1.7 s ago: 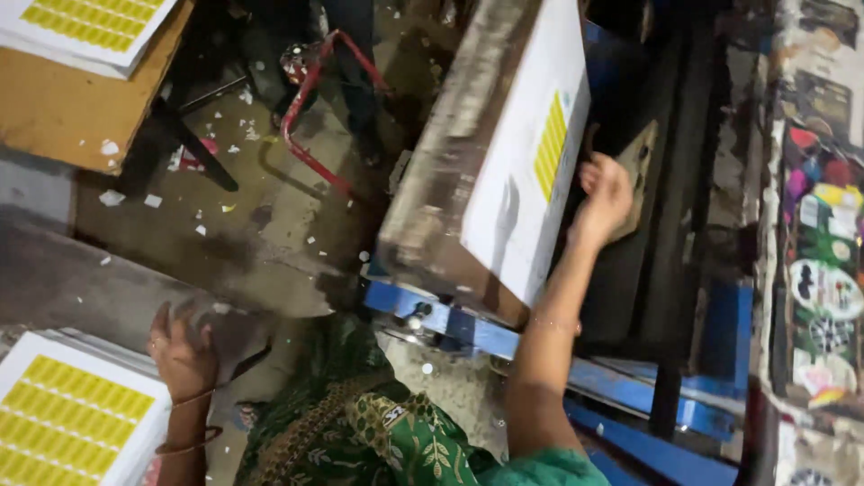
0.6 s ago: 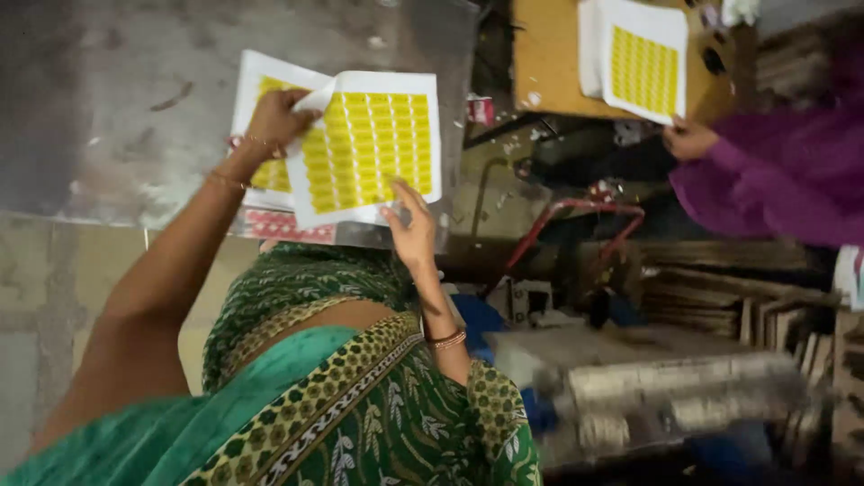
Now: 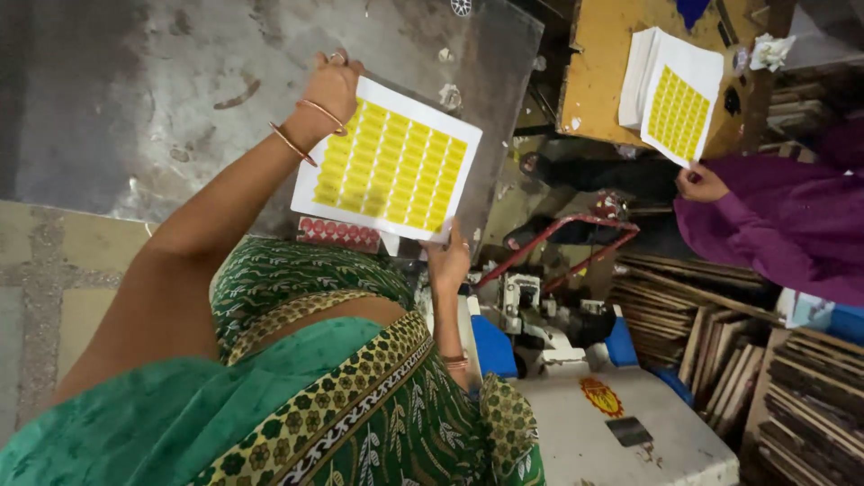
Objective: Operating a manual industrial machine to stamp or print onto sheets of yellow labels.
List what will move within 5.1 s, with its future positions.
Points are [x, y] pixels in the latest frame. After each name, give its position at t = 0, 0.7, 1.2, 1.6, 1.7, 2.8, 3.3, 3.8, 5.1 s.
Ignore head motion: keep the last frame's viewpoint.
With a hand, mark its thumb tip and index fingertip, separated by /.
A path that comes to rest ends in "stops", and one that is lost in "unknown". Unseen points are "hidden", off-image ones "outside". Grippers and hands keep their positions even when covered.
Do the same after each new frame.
yellow label sheet: [679, 108] [679, 108] [679, 108] [679, 108] [679, 108] [679, 108] [679, 108] [567, 236] [371, 155]
left hand: [351, 87]/[357, 66] [367, 119]/[365, 85] [370, 119]/[370, 86] [341, 98]/[344, 85] [340, 98]/[343, 85] [463, 192]/[473, 181] [487, 239]/[496, 236] [470, 256]/[479, 244] [328, 73]/[330, 58]
right hand: [411, 250]/[450, 209] [362, 195]/[392, 150] [455, 230]/[483, 220] [426, 246]/[452, 229] [424, 247]/[451, 229] [496, 333]/[486, 336] [634, 452]/[628, 441] [527, 295]/[549, 277] [410, 232]/[445, 210]

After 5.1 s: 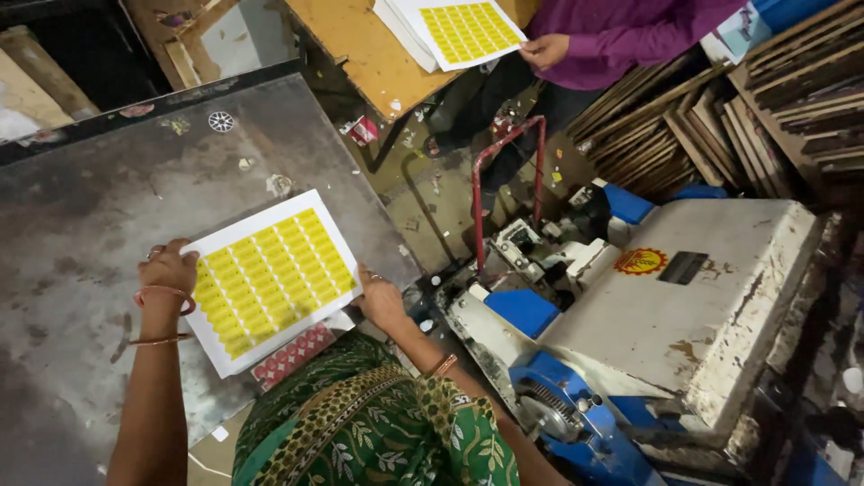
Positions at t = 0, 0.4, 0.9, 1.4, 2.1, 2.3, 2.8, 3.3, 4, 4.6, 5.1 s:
yellow label sheet: [467, 30] [467, 30] [467, 30] [467, 30] hidden hidden hidden [635, 226] [346, 248] [261, 271] [252, 274]
left hand: [196, 255]/[188, 244] [196, 251]/[186, 242] [188, 249]/[182, 246] [187, 242]/[179, 243] [194, 245]/[184, 239] [289, 230]/[271, 212] [432, 265]/[438, 247] [433, 271]/[436, 257] [256, 252]/[243, 251] [167, 251]/[161, 237] [315, 249]/[304, 228]
right hand: [355, 303]/[364, 263] [358, 303]/[363, 264] [362, 312]/[371, 275] [384, 318]/[383, 290] [410, 312]/[409, 295] [430, 304]/[430, 302] [574, 314]/[567, 315] [585, 238]/[613, 246] [360, 299]/[352, 271] [346, 297]/[350, 252] [452, 298]/[450, 288]

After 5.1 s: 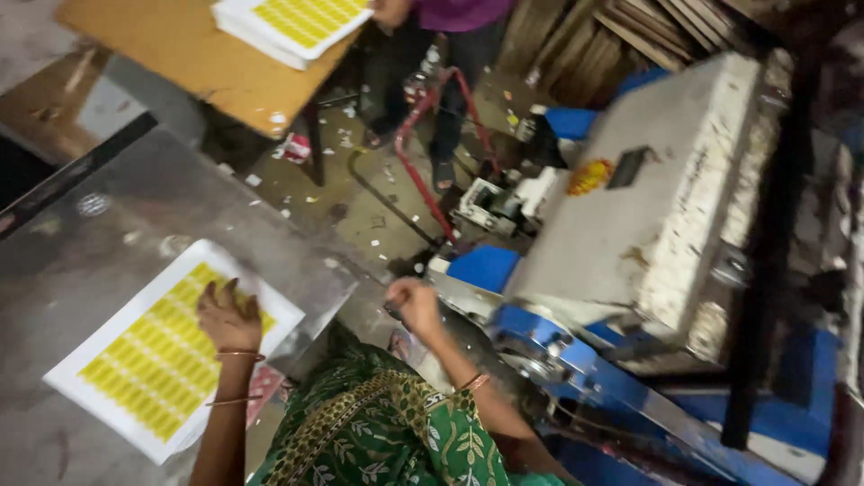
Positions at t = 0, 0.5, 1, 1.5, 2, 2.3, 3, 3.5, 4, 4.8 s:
yellow label sheet: hidden [617, 173] [377, 172] [179, 347] [189, 344] [164, 351] [164, 351] [164, 351] hidden hidden
yellow label sheet: [311, 14] [311, 14] [311, 14] [311, 14] [419, 74] [479, 108] [605, 179] [378, 175] [177, 335] [165, 346]
left hand: [243, 297]/[221, 282] [326, 280]/[313, 260] [350, 283]/[341, 264] [113, 363]/[101, 367] [104, 343]/[102, 336] [117, 340]/[105, 333] [307, 289]/[298, 266] [352, 283]/[338, 263] [100, 353]/[97, 361] [167, 312]/[144, 305]
right hand: [398, 297]/[394, 287] [630, 212]/[630, 207] [411, 231]/[399, 217] [257, 346]/[237, 319] [283, 333]/[270, 287] [311, 325]/[304, 293] [598, 184]/[598, 186] [377, 240]/[370, 227] [247, 346]/[223, 321] [350, 294]/[347, 284]

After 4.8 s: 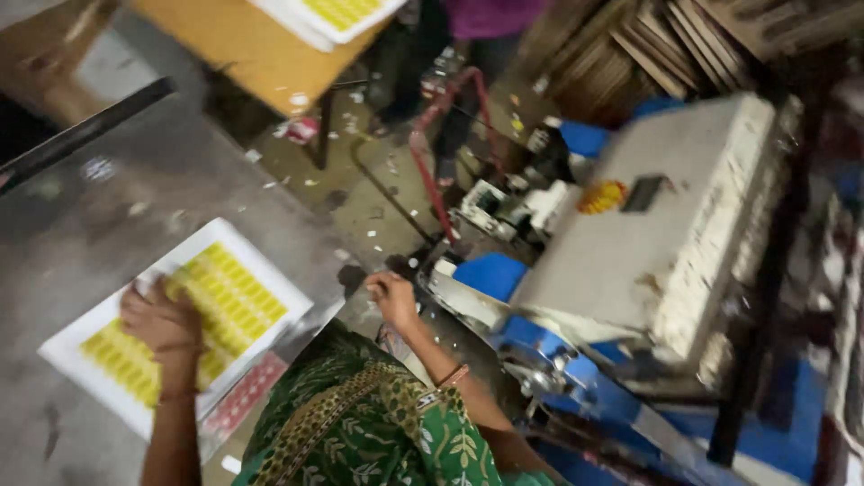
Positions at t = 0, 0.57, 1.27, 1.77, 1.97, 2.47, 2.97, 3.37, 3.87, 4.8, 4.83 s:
yellow label sheet: outside outside [343, 196] [206, 317] [216, 307] [186, 326] [186, 326] [186, 326] [186, 326] hidden hidden
yellow label sheet: [344, 9] [344, 9] [344, 9] [344, 9] [344, 9] [344, 9] [344, 9] [470, 144] [318, 224] [201, 325] [190, 327]
left hand: [187, 291]/[165, 282] [335, 262]/[327, 245] [337, 266]/[313, 245] [99, 329]/[89, 337] [117, 310]/[100, 300] [194, 296]/[176, 281] [319, 269]/[318, 248] [335, 281]/[326, 262] [274, 261]/[249, 251] [135, 339]/[117, 317] [140, 351]/[116, 322]
right hand: [371, 287]/[370, 277] [680, 230]/[670, 228] [340, 256]/[325, 239] [265, 339]/[246, 300] [294, 334]/[272, 273] [359, 303]/[357, 281] [709, 249]/[686, 249] [463, 225]/[491, 192] [303, 299]/[289, 278] [307, 328]/[301, 288] [309, 327]/[302, 290]

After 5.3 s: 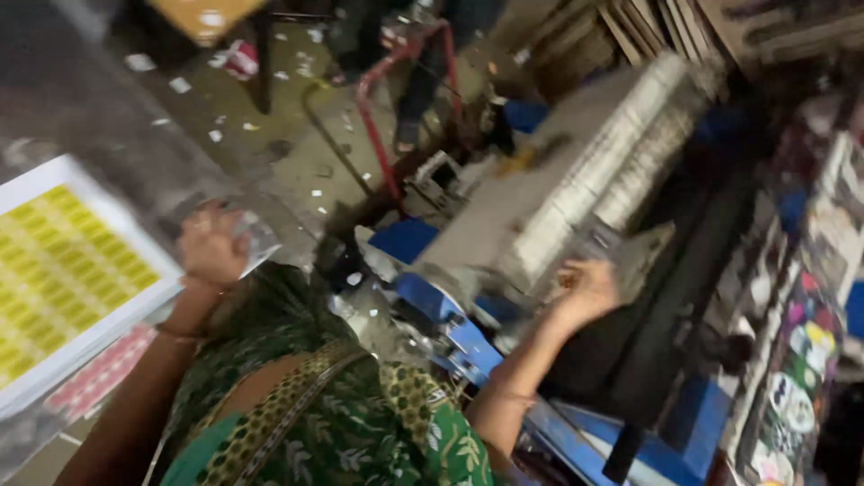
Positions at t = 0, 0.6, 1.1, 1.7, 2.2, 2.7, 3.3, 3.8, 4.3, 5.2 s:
yellow label sheet: hidden [406, 97] [225, 158] [115, 259] [34, 275] [34, 275] [34, 275] hidden hidden hidden
yellow label sheet: outside outside outside outside outside outside [321, 107] [87, 250] [104, 254] outside
yellow label sheet: hidden hidden outside outside outside outside outside hidden hidden [551, 174]
left hand: [245, 237]/[241, 215] [261, 243]/[252, 220] [145, 207]/[133, 197] outside [88, 223]/[63, 207] [218, 239]/[216, 214] [256, 230]/[235, 198] outside outside [231, 254]/[227, 224]
right hand: [579, 256]/[575, 260] [386, 199]/[417, 162] [174, 255]/[157, 232] [188, 297]/[154, 223] [316, 257]/[314, 240] [597, 231]/[592, 225] [284, 186]/[287, 180] [113, 303]/[91, 264] [176, 288]/[171, 227] [539, 191]/[543, 192]

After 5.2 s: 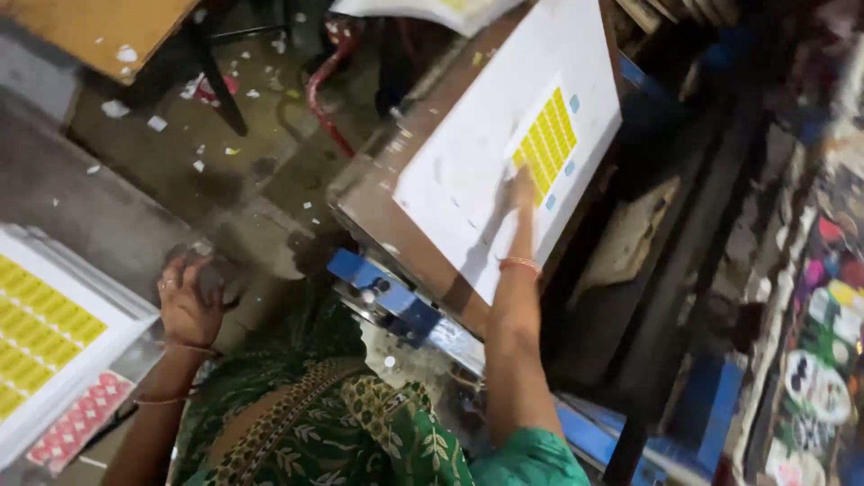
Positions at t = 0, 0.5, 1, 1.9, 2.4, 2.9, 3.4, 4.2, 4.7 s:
yellow label sheet: [545, 144] [307, 125] [68, 309] [32, 346] [32, 346] [32, 346] [32, 346] hidden hidden
yellow label sheet: outside outside outside outside outside [305, 116] [124, 286] [14, 358] [14, 358]
left hand: [215, 285]/[204, 257] [256, 267]/[244, 245] outside [91, 277]/[69, 258] [200, 265]/[196, 242] [220, 280]/[206, 256] [5, 302]/[6, 305] outside [148, 259]/[133, 242]
right hand: [531, 165]/[537, 165] [291, 214]/[291, 199] [94, 354]/[67, 335] [274, 290]/[269, 272] [593, 188]/[582, 187] [312, 224]/[316, 193] [102, 317]/[84, 300] [243, 288]/[241, 285] [658, 253]/[635, 257]

